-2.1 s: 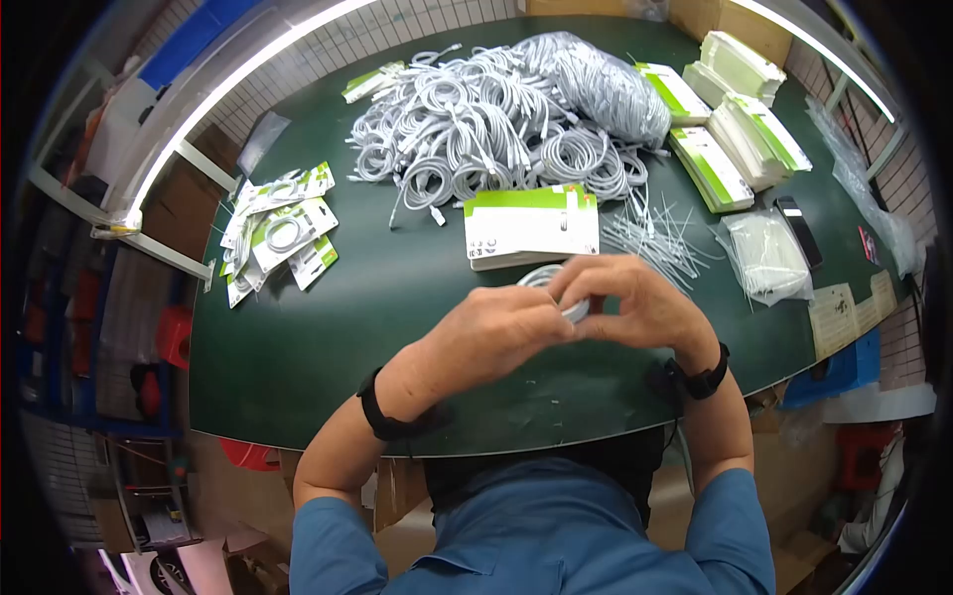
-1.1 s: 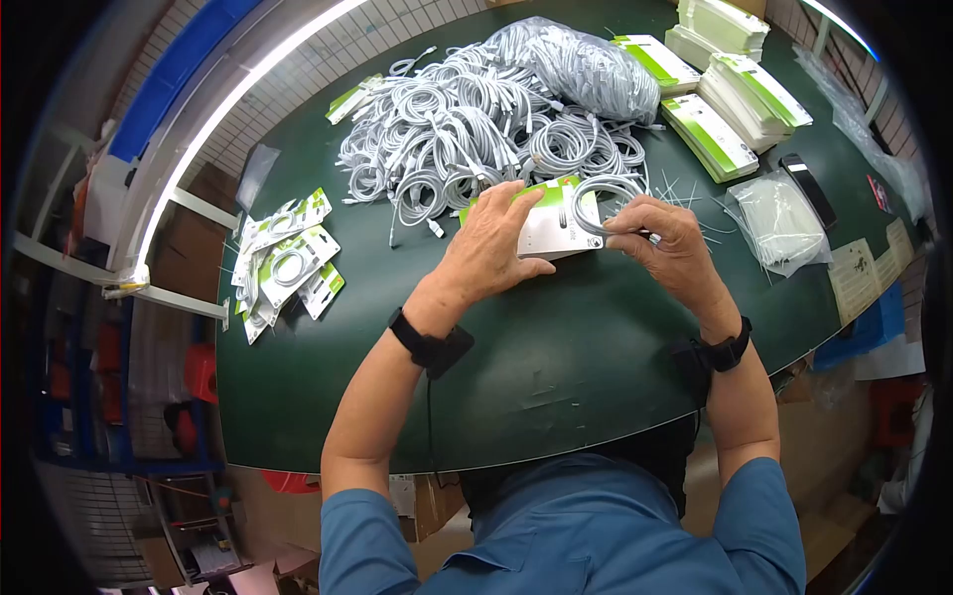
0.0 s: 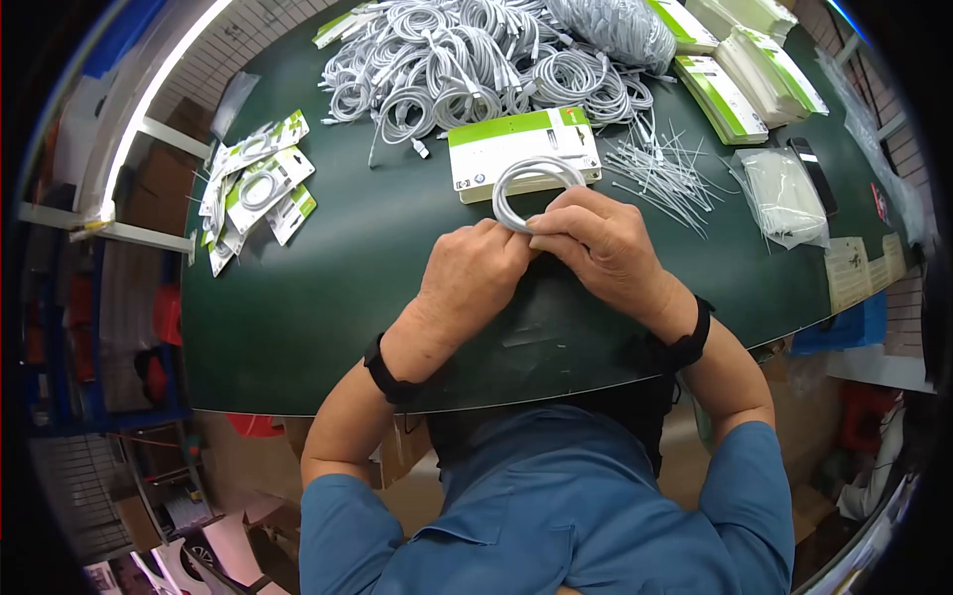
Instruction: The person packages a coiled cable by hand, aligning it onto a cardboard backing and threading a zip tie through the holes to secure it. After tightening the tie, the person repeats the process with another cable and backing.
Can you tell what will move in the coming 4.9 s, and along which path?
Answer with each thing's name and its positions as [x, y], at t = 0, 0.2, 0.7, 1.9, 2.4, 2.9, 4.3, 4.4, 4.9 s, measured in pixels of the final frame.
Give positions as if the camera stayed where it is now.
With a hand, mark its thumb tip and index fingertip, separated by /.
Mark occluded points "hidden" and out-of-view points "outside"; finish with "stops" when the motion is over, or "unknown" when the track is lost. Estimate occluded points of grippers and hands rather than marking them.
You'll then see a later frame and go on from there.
coiled white cable: [536, 195] [541, 175] [526, 197] [514, 212] [507, 220] [508, 217] [516, 212] [519, 215] [505, 212]
green and white backing card: [536, 204] [533, 228] [487, 259] [503, 227] [501, 237] [498, 235] [510, 226] [513, 232] [499, 228]
left hand: [530, 247]/[521, 242] [523, 234]/[519, 220] [467, 237]/[525, 259] [509, 215]/[520, 215] [503, 227]/[501, 213] [497, 225]/[497, 211] [516, 227]/[512, 207] [515, 228]/[518, 217] [498, 215]/[500, 209]
right hand: [540, 240]/[537, 224] [541, 213]/[543, 198] [530, 243]/[528, 225] [528, 264]/[523, 245] [526, 263]/[516, 249] [519, 266]/[512, 248] [534, 261]/[530, 236] [538, 261]/[534, 238] [523, 254]/[509, 234]

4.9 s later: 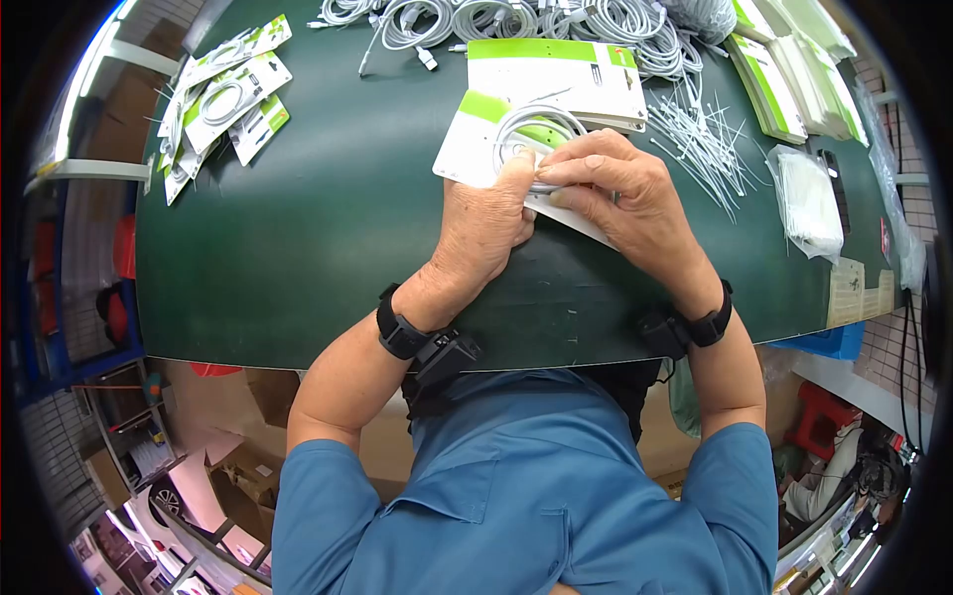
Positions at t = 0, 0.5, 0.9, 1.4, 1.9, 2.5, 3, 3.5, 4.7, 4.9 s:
coiled white cable: [539, 147] [547, 153] [546, 156] [547, 145] [499, 112] [520, 139] [596, 247] [647, 297] [708, 373] [709, 371]
green and white backing card: [527, 165] [531, 170] [529, 175] [537, 156] [511, 122] [524, 141] [581, 224] [603, 274] [619, 360] [618, 358]
white zip tie: hidden hidden hidden hidden hidden [704, 124] [725, 108] [701, 156] [667, 250] [672, 243]
left hand: [529, 149]/[531, 142] [532, 149]/[536, 149] [535, 151]/[535, 143] [528, 145]/[525, 125] [483, 116]/[470, 95] [500, 144]/[488, 122] [558, 250]/[586, 203] [580, 286]/[615, 239] [586, 352]/[627, 337] [585, 353]/[626, 332]
right hand: [554, 202]/[544, 175] [554, 211]/[548, 184] [551, 215]/[544, 186] [607, 161]/[611, 134] [674, 153]/[678, 147] [691, 125]/[695, 116] [722, 113]/[711, 114] [687, 153]/[680, 144] [660, 283]/[675, 238] [658, 273]/[679, 232]

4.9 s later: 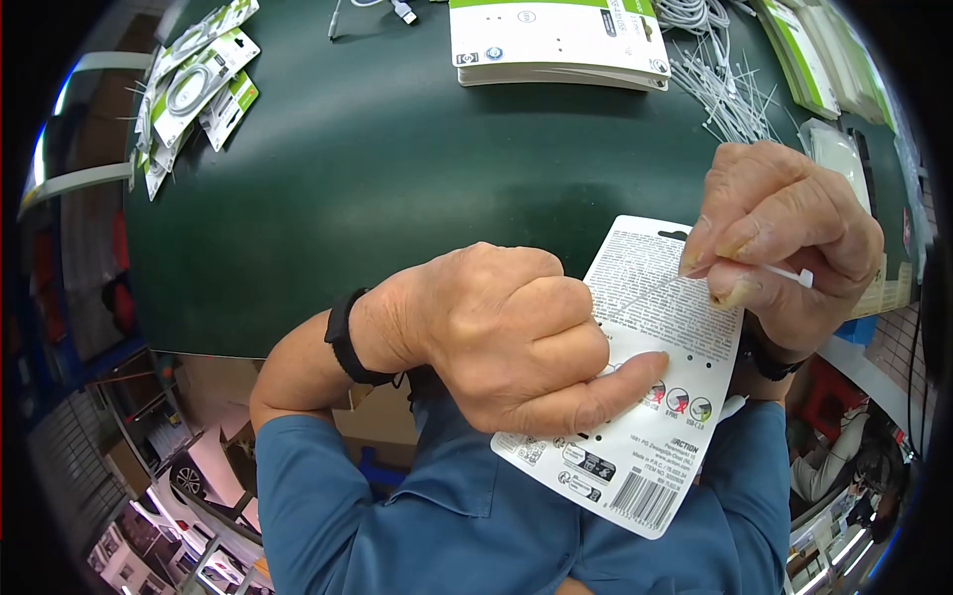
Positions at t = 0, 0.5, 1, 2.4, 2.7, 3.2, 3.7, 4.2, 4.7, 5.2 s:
coiled white cable: [733, 405] [733, 404] [739, 399] [566, 27] [559, 32] [572, 32] [591, 44] [580, 37] [589, 42] [607, 57]
green and white backing card: [630, 378] [633, 378] [639, 384] [556, 20] [550, 22] [555, 49] [577, 47] [562, 32] [574, 33] [594, 51]
white zip tie: [715, 263] [687, 277] [644, 299] [571, 192] [562, 187] [595, 124] [590, 150] [587, 206] [610, 229] [613, 113]
left hand: [592, 365]/[642, 351] [588, 365]/[647, 354] [595, 352]/[651, 340] [537, 36]/[521, 9] [527, 36]/[513, 12] [549, 65]/[533, 32] [556, 58]/[559, 42] [543, 46]/[536, 18] [553, 51]/[535, 18] [580, 65]/[578, 43]
right hand: [691, 299]/[727, 252] [674, 292]/[694, 263] [637, 317]/[649, 300] [569, 187]/[567, 173] [568, 159]/[566, 151] [579, 124]/[582, 107] [582, 137]/[592, 122] [577, 162]/[574, 145] [580, 174]/[586, 169] [617, 96]/[660, 98]

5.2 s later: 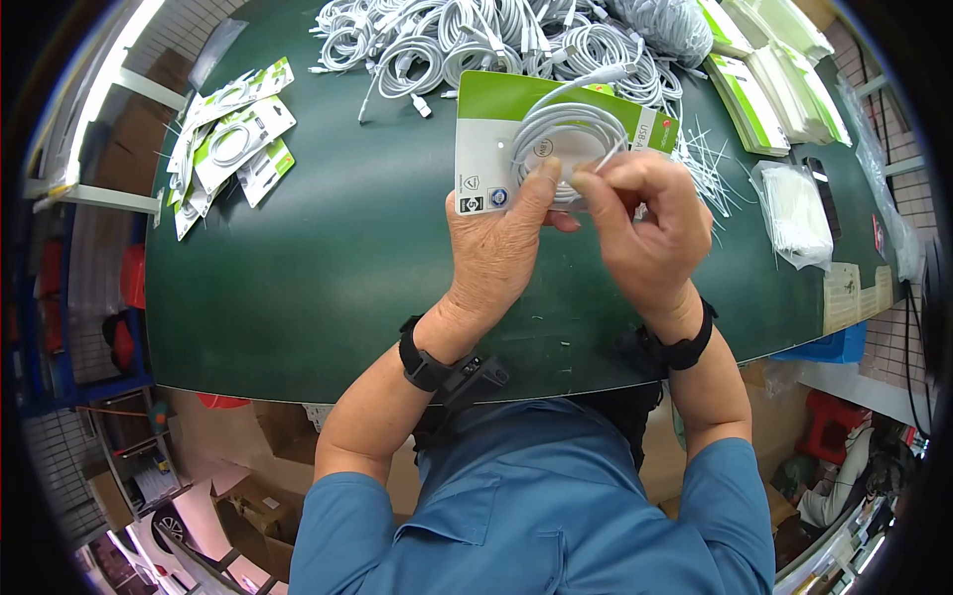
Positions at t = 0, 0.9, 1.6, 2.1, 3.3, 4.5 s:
coiled white cable: [569, 150] [569, 153] [570, 157] [571, 159] [566, 160] [609, 213]
green and white backing card: [560, 147] [561, 147] [559, 145] [566, 149] [572, 145] [608, 199]
white zip tie: [572, 190] [570, 187] [566, 218] [560, 213] [556, 199] [592, 247]
left hand: [550, 159]/[550, 142] [549, 161]/[552, 144] [551, 164]/[552, 150] [552, 177]/[558, 168] [542, 161]/[545, 134] [599, 217]/[592, 183]
right hand: [575, 179]/[603, 176] [585, 201]/[571, 186] [581, 209]/[579, 199] [570, 209]/[569, 197] [729, 107]/[722, 97] [593, 226]/[597, 141]

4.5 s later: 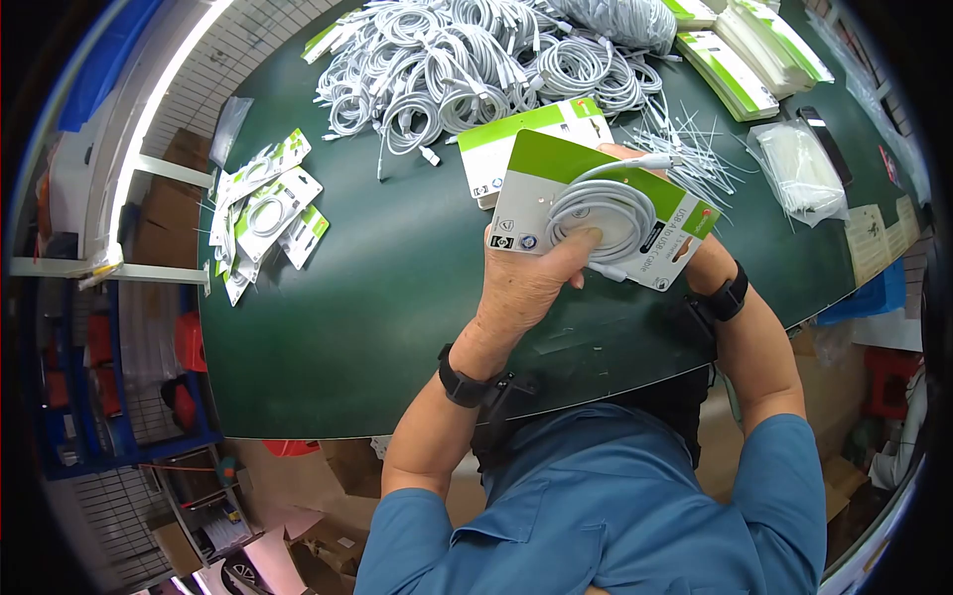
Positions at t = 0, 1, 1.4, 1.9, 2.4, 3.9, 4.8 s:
coiled white cable: [602, 222] [611, 225] [576, 178] [545, 204] [541, 254] [555, 237] [559, 235]
green and white backing card: [599, 210] [610, 206] [581, 178] [549, 200] [557, 241] [552, 223] [570, 221]
white zip tie: [593, 256] [571, 226] [563, 215] [549, 238] hidden hidden hidden
left hand: [592, 228]/[582, 198] [595, 234]/[582, 208] [551, 199]/[550, 177] [477, 232]/[450, 206] [524, 252]/[516, 200] [527, 235]/[527, 230] [527, 236]/[525, 233]
right hand: [595, 236]/[583, 157] [611, 159]/[613, 168] [632, 125]/[618, 132] [601, 167]/[595, 151] [572, 211]/[565, 183] [575, 225]/[578, 214] [665, 173]/[673, 163]

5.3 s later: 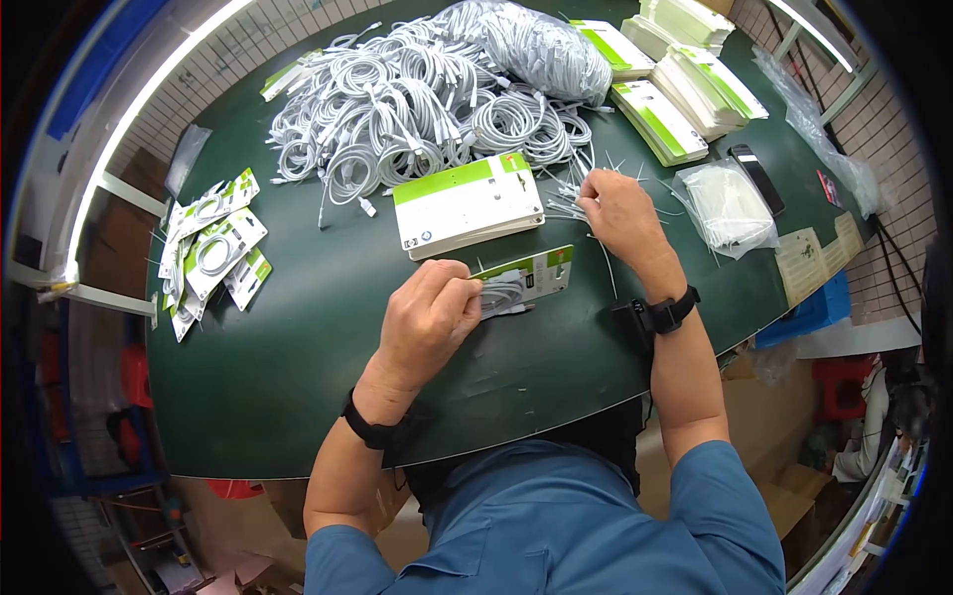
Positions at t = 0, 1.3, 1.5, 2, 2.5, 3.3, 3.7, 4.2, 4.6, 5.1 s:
coiled white cable: [500, 293] [518, 307] [528, 314] [528, 320] [525, 321] [529, 324] [528, 323] [533, 322] [528, 327] [489, 318]
green and white backing card: [506, 283] [530, 295] [536, 305] [535, 311] [534, 312] [537, 315] [537, 314] [538, 313] [534, 319] [488, 317]
white zip tie: [584, 193] [594, 179] [579, 228] [549, 242] [529, 252] [520, 264] [511, 275] [525, 335] [514, 314] [477, 259]
left hand: [467, 291]/[471, 287] [490, 303]/[490, 300] [498, 316]/[500, 311] [496, 322]/[499, 315] [497, 318]/[496, 314] [498, 320]/[497, 319] [497, 320]/[496, 319] [499, 318]/[497, 318] [495, 315]/[497, 315] [467, 302]/[464, 289]
right hand: [584, 200]/[590, 196] [592, 156]/[592, 159] [569, 176]/[563, 187] [532, 215]/[529, 229] [526, 214]/[525, 217] [513, 244]/[514, 246] [502, 263]/[502, 262] [512, 284]/[518, 284] [503, 290]/[492, 284] [503, 300]/[492, 267]

